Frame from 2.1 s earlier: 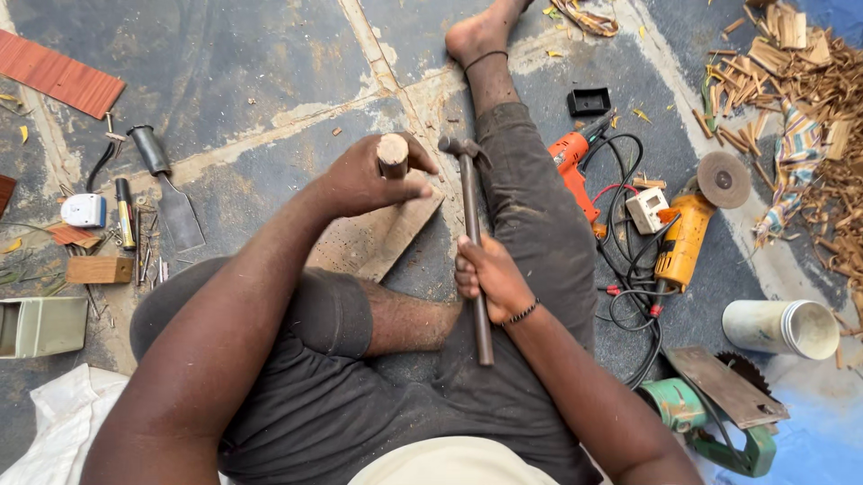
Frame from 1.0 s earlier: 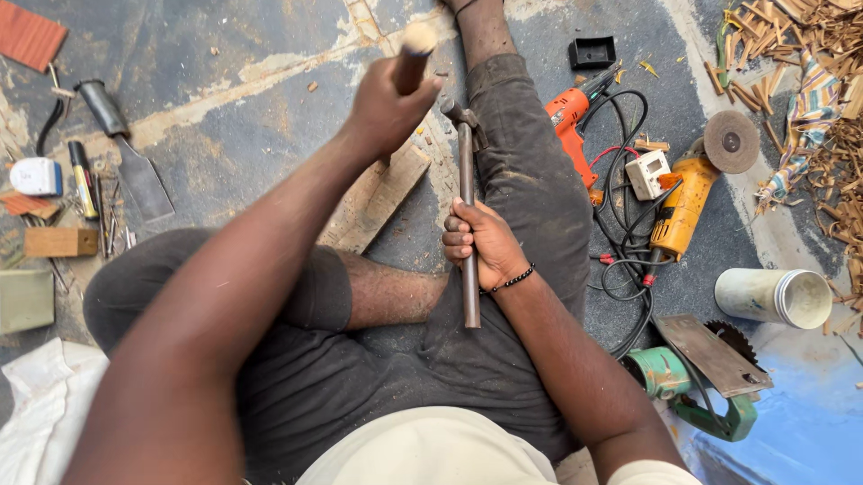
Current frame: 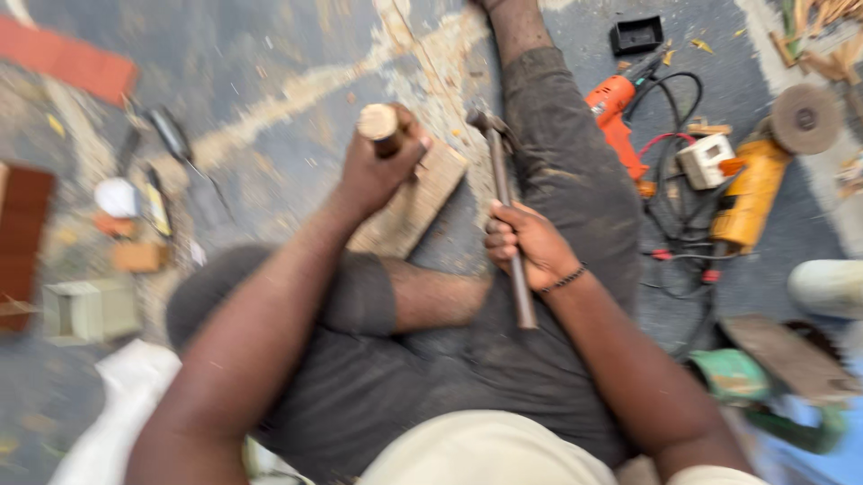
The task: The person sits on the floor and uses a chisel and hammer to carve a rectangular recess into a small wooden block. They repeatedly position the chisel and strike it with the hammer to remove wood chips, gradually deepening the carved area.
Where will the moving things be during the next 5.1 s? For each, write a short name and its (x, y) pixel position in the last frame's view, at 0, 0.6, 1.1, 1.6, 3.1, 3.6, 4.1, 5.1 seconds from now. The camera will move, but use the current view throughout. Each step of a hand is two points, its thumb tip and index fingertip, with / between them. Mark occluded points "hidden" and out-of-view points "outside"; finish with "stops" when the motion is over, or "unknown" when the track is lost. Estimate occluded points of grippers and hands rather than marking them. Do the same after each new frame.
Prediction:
wooden-handled chisel: (388, 141) (393, 141) (393, 175) (398, 190) (403, 176) (453, 101) (470, 73) (473, 70)
metal claw hammer: (506, 202) (510, 205) (511, 206) (513, 204) (516, 204) (511, 208) (502, 208) (647, 58)
left hand: (432, 138)/(417, 136) (422, 141)/(410, 145) (424, 167)/(420, 168) (423, 190)/(420, 184) (436, 175)/(426, 177) (494, 103)/(485, 101) (507, 69)/(495, 63) (503, 66)/(494, 51)
right hand: (498, 201)/(502, 208) (500, 205)/(505, 211) (500, 205)/(505, 211) (502, 206)/(508, 211) (504, 209)/(509, 212) (497, 211)/(505, 218) (491, 215)/(492, 221) (612, 81)/(617, 96)

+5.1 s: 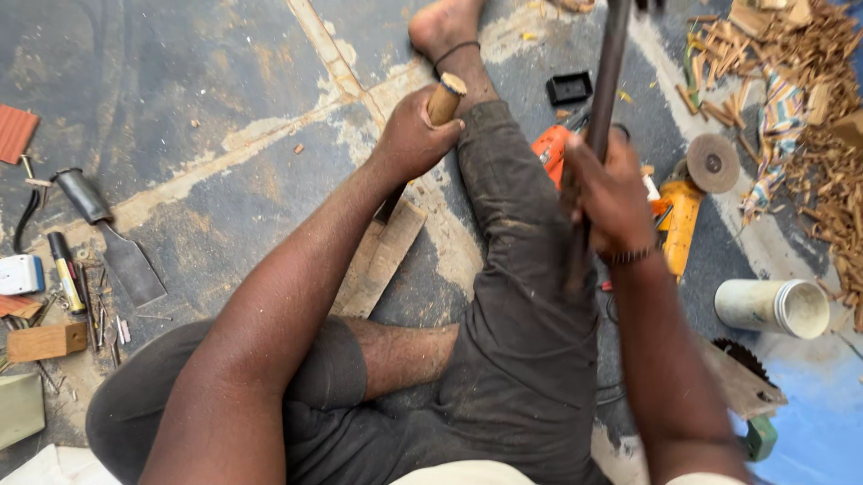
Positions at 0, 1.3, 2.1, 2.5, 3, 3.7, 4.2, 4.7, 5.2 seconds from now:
metal claw hammer: (599, 121) (575, 113) (584, 115) (546, 110) (566, 116) (566, 116) (566, 123) (575, 119) (585, 116)
left hand: (459, 124)/(447, 109) (466, 130)/(463, 114) (459, 128)/(452, 118) (458, 129)/(453, 116) (458, 129)/(452, 116) (456, 130)/(451, 109) (459, 129)/(445, 110) (464, 131)/(452, 131) (455, 134)/(454, 112)
right hand: (570, 142)/(575, 154) (560, 125)/(575, 120) (563, 124)/(580, 128) (549, 150)/(566, 141) (551, 137)/(570, 138) (558, 140)/(576, 132) (562, 148)/(584, 143) (572, 150)/(574, 150) (556, 116)/(574, 119)

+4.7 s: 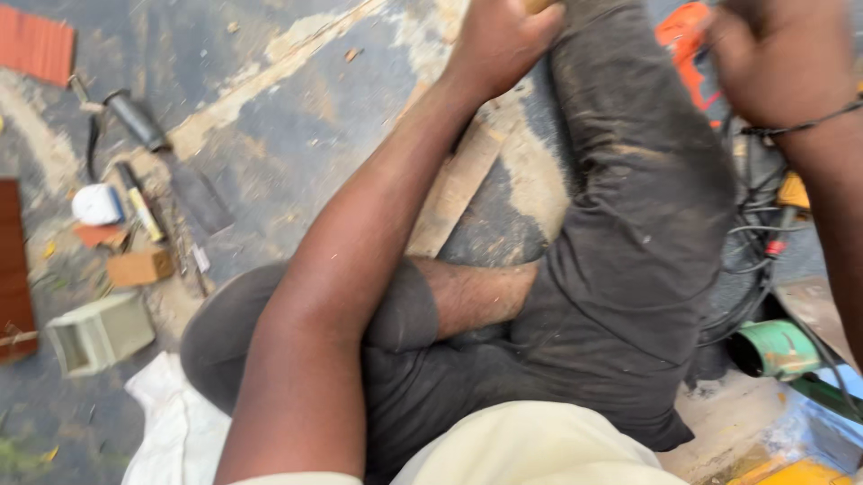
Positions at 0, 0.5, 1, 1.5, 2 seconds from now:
left hand: (559, 10)/(539, 10) (547, 16)/outside (555, 11)/outside (550, 13)/outside (550, 17)/outside
right hand: (726, 34)/(729, 35) outside (721, 7)/outside (699, 30)/(736, 2) outside

